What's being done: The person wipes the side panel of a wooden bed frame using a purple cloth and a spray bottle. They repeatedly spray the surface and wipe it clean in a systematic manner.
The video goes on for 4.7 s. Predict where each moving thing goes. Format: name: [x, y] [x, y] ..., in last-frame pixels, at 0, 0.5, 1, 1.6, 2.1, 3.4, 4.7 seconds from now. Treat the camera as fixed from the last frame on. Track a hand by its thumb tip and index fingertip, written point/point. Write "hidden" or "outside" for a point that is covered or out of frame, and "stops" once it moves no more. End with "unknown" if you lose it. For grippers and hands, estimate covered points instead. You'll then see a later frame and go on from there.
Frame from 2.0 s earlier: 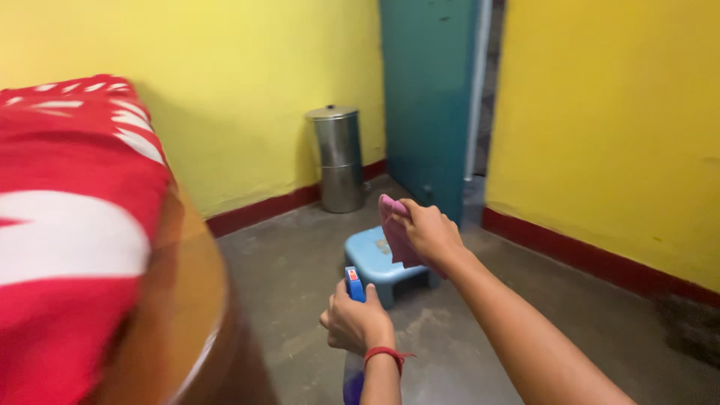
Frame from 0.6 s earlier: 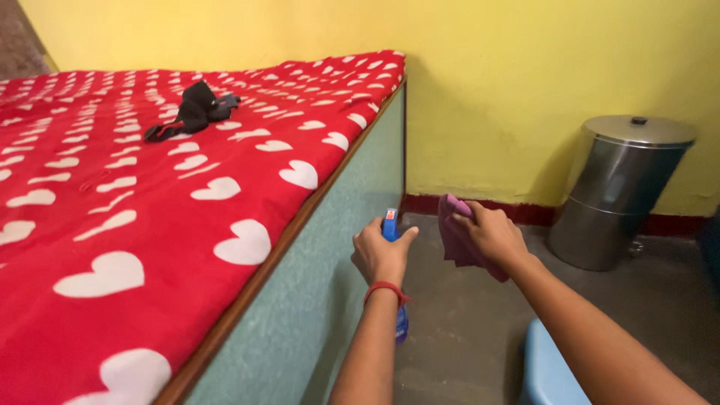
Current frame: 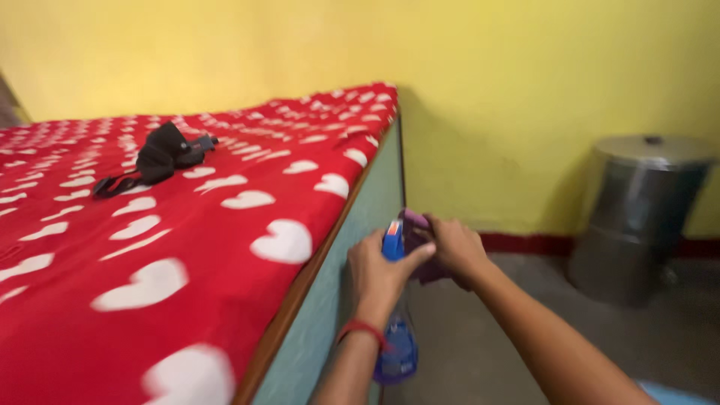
purple cloth: [422, 245] [329, 242] [208, 310] outside outside outside outside
blue spray bottle: [395, 309] outside outside hidden hidden outside hidden
left hand: [435, 242]/[402, 237] [307, 332]/[272, 329] outside unknown
right hand: [418, 232]/[423, 219] [330, 245]/[340, 225] [200, 308]/[217, 279] outside/[43, 392] outside outside outside

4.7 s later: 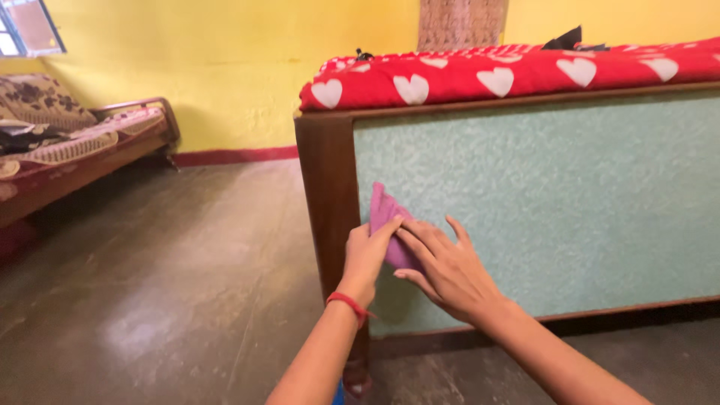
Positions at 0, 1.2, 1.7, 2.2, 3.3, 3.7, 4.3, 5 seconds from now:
purple cloth: [389, 227] [314, 161] [339, 268] [347, 307] [353, 300] [352, 302] [359, 300] [320, 219]
blue spray bottle: [339, 395] hidden hidden hidden outside outside [437, 383] [438, 243]
left hand: [397, 218]/[402, 227] [301, 153]/[277, 141] [327, 279]/[301, 258] [345, 313]/[315, 289] [358, 297]/[321, 266] [356, 298]/[320, 267] [361, 295]/[323, 266] [326, 209]/[277, 180]
right hand: [403, 274]/[403, 231] [345, 156]/[350, 146] [345, 302]/[335, 282] [369, 337]/[351, 309] [374, 389]/[382, 379] [373, 391]/[381, 383] [422, 337]/[423, 332] [417, 182]/[424, 191]

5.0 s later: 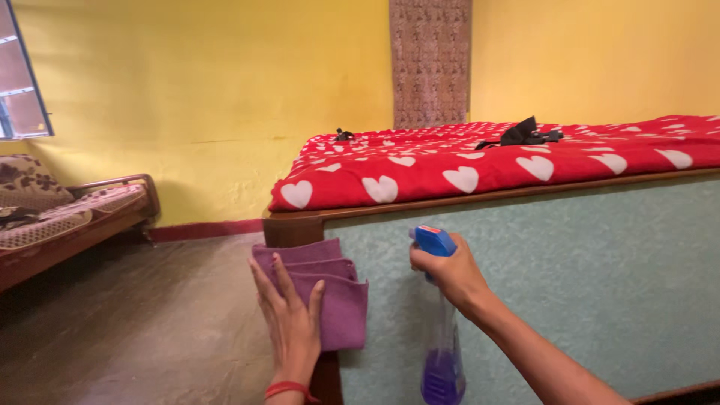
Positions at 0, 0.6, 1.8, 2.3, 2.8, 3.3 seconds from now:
purple cloth: [315, 292] [314, 305] [343, 325] [359, 306] [377, 260] [412, 403]
blue spray bottle: [440, 317] [529, 381] outside outside outside outside
left hand: [321, 281]/[272, 253] [327, 297]/[282, 272] [354, 324]/[317, 301] [381, 295]/[347, 267] [386, 282]/[368, 254] outside/[404, 393]
right hand: [413, 253]/[420, 262] [501, 328]/[506, 329] outside [431, 368]/[423, 332] [393, 289]/[396, 260] outside/[427, 397]

